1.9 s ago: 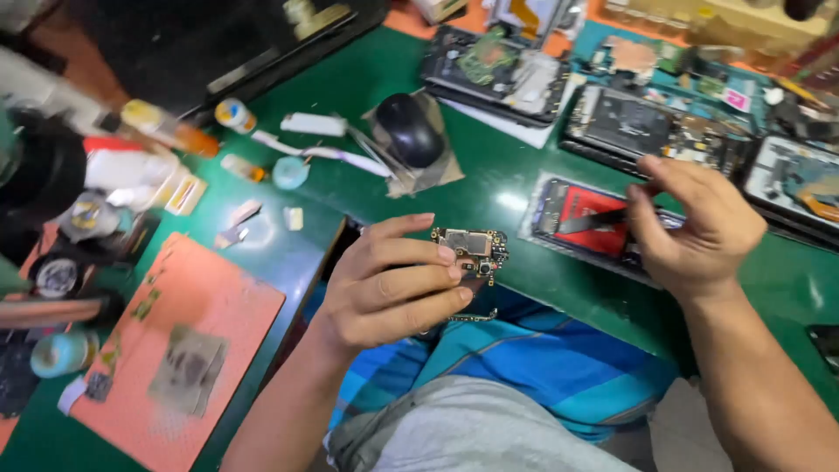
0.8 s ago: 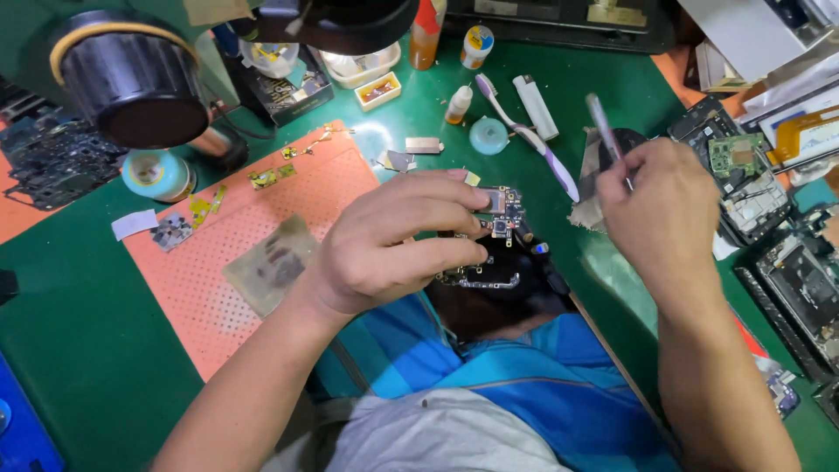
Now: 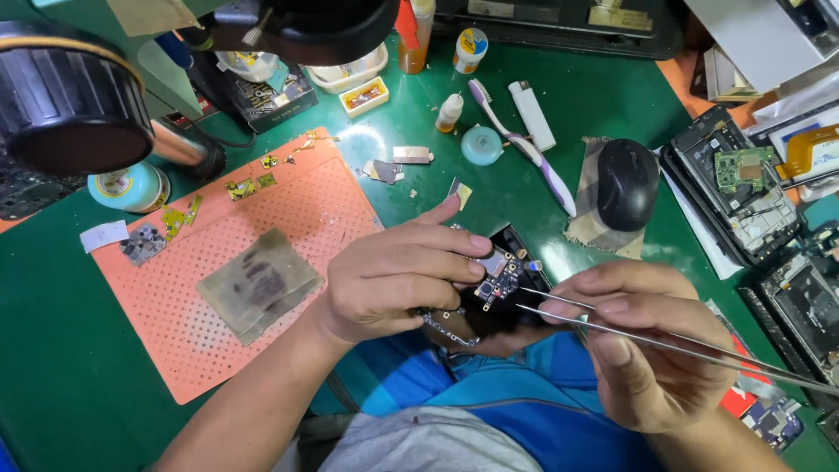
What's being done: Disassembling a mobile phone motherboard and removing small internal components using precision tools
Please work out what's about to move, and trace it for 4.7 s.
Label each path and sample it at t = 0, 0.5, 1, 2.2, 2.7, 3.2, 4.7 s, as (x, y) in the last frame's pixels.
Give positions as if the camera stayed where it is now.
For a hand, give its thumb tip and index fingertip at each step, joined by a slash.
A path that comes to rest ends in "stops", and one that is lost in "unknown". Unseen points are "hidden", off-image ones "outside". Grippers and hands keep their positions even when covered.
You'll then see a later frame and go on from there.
black phone motherboard: (475, 288) (472, 303) (482, 308) (504, 279) (499, 289) (502, 293) (501, 326)
long metal tweezers: (679, 345) (676, 353) (667, 362) (674, 303) (671, 321) (660, 338) (665, 353)
left hand: (438, 310)/(458, 299) (462, 313)/(477, 293) (464, 321)/(472, 294) (469, 305)/(493, 297) (478, 271)/(483, 243) (477, 268)/(480, 244) (481, 298)/(492, 266)
right hand: (610, 332)/(611, 310) (617, 337)/(631, 321) (622, 344)/(634, 331) (606, 311)/(644, 317) (616, 323)/(605, 293) (625, 344)/(624, 317) (605, 340)/(597, 329)

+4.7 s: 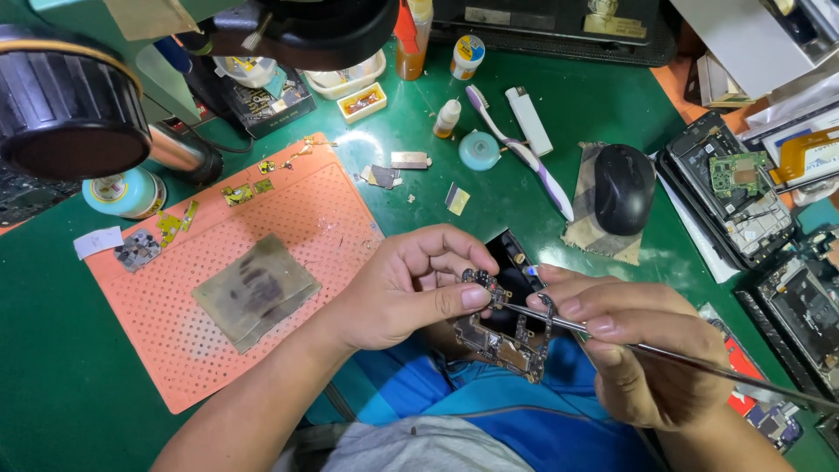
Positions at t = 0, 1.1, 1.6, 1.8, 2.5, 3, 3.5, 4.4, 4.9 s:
black phone motherboard: (502, 329) (499, 313) (485, 311) (488, 311) (489, 309) (486, 314) (483, 317) (482, 318) (474, 317)
long metal tweezers: (669, 354) (677, 293) (654, 285) (653, 293) (656, 323) (658, 326) (657, 322) (659, 323) (648, 301)
left hand: (482, 301)/(492, 269) (500, 303)/(515, 287) (494, 291)/(501, 257) (491, 299)/(500, 266) (493, 301)/(505, 269) (492, 302)/(504, 270) (490, 302)/(503, 273) (489, 297)/(508, 263) (483, 294)/(509, 260)
right hand: (608, 342)/(600, 331) (649, 301)/(647, 291) (612, 296)/(613, 286) (616, 302)/(616, 293) (608, 321)/(593, 324) (610, 323)/(592, 325) (607, 323)/(590, 325) (613, 319)/(606, 315) (613, 298)/(630, 293)

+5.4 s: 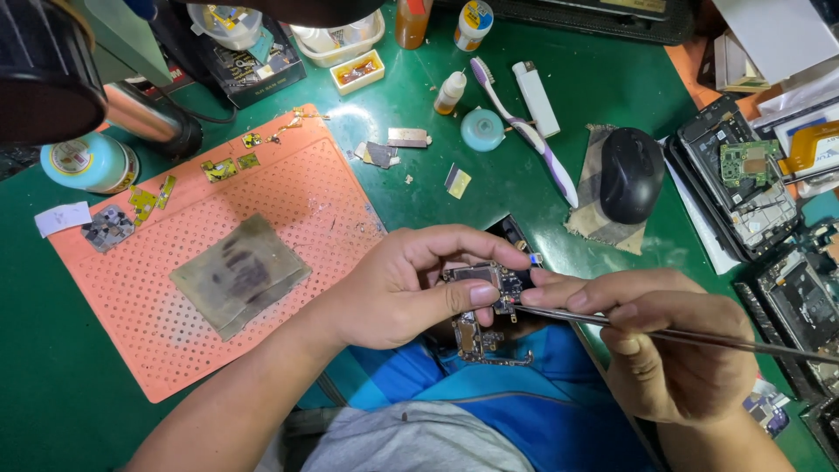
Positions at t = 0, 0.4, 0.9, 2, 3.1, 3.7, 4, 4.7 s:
black phone motherboard: (480, 312) (479, 313) (479, 315) (473, 300) (489, 257) (495, 260) (497, 249) (498, 253)
long metal tweezers: (675, 334) (677, 350) (677, 341) (643, 255) (679, 247) (696, 250) (681, 253) (686, 267)
left hand: (491, 294)/(519, 263) (491, 292)/(521, 264) (491, 297)/(519, 269) (478, 272)/(512, 243) (458, 227)/(456, 202) (470, 251)/(473, 209) (488, 263)/(484, 219) (485, 264)/(492, 231)
right hand: (625, 330)/(619, 331) (615, 336)/(603, 345) (620, 340)/(614, 338) (602, 267)/(601, 253) (689, 250)/(703, 239) (729, 267)/(736, 247) (693, 257)/(703, 248) (695, 280)/(715, 262)

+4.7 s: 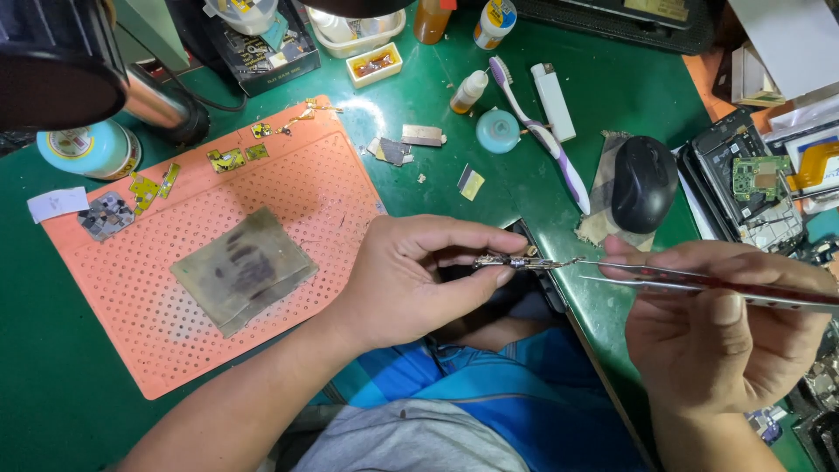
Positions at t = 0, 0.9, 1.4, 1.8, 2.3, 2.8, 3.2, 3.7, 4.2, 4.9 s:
black phone motherboard: (522, 262) (521, 290) (523, 293) (524, 293) (523, 295) (529, 298) (537, 304) (537, 303) (511, 314) (516, 323)
long metal tweezers: (714, 285) (698, 268) (701, 298) (704, 304) (707, 302) (718, 324) (730, 331) (728, 327) (688, 373) (698, 402)
left hand: (507, 272)/(517, 239) (520, 292)/(523, 183) (521, 298)/(523, 176) (522, 298)/(527, 179) (520, 301)/(528, 182) (523, 301)/(528, 178) (523, 300)/(528, 180) (523, 301)/(528, 178) (505, 282)/(532, 212) (504, 297)/(535, 220)
right hand: (724, 299)/(745, 281) (652, 285)/(662, 265) (646, 298)/(650, 288) (646, 305)/(654, 295) (647, 303)/(656, 299) (674, 322)/(692, 314) (681, 327)/(691, 319) (690, 327)/(688, 320) (596, 328)/(589, 305) (581, 338)/(585, 325)

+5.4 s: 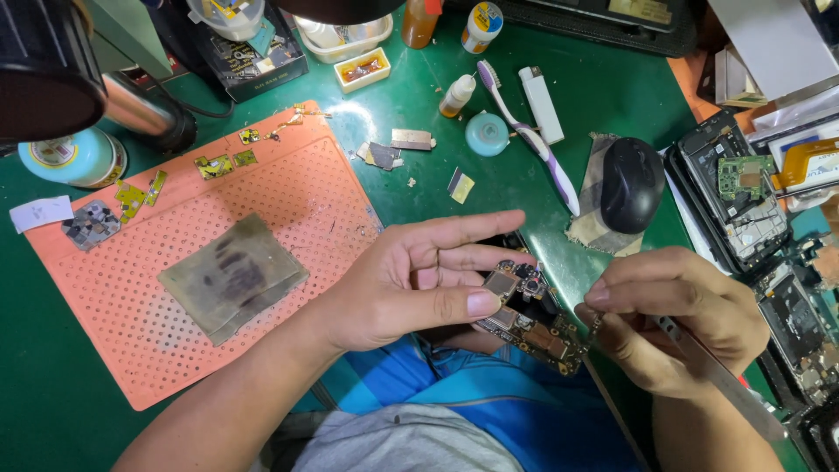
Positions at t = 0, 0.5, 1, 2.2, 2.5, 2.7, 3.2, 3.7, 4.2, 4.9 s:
long metal tweezers: (712, 368) (708, 354) (709, 354) (703, 352) (717, 383) (691, 413) (676, 413) (693, 403) (688, 366) (676, 352)
left hand: (489, 310)/(518, 217) (487, 309)/(517, 214) (488, 313)/(518, 215) (491, 317)/(516, 207) (497, 316)/(518, 201) (506, 311)/(515, 192) (513, 315)/(519, 199) (504, 302)/(512, 190) (493, 293)/(504, 187) (488, 292)/(501, 190)
right hand: (593, 314)/(603, 300) (588, 299)/(599, 292) (587, 300)/(599, 288) (591, 303)/(601, 290) (602, 312)/(612, 303) (570, 327)/(590, 319) (565, 341)/(581, 327) (586, 318)/(595, 308) (582, 299)/(596, 287) (594, 285)/(591, 282)

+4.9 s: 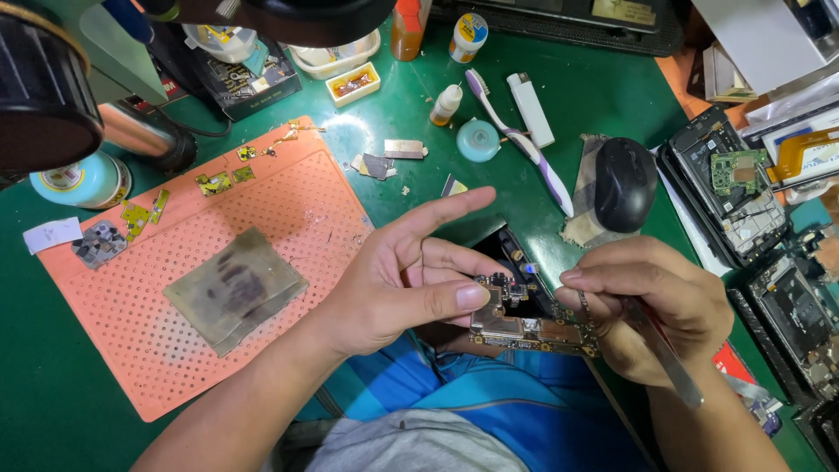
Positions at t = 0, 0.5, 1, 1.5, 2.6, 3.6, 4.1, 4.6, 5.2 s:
black phone motherboard: (524, 321) (523, 323) (510, 306) (511, 288) (529, 286) (530, 290) (530, 290) (535, 295) (531, 283)
long metal tweezers: (661, 349) (661, 351) (681, 341) (728, 350) (593, 375) (614, 378) (618, 373) (622, 374) (603, 383)
left hand: (475, 295)/(487, 196) (475, 299)/(486, 196) (489, 310)/(483, 192) (489, 306)/(489, 227) (493, 291)/(498, 262) (491, 302)/(484, 274) (494, 303)/(484, 279) (495, 303)/(490, 285) (490, 303)/(485, 275)
right hand: (580, 286)/(577, 282) (566, 290)/(574, 282) (597, 275)/(613, 252) (768, 331)/(752, 328) (568, 390)/(570, 349) (586, 369)/(572, 343) (585, 366)/(571, 337) (591, 363)/(572, 334) (560, 370)/(556, 338)

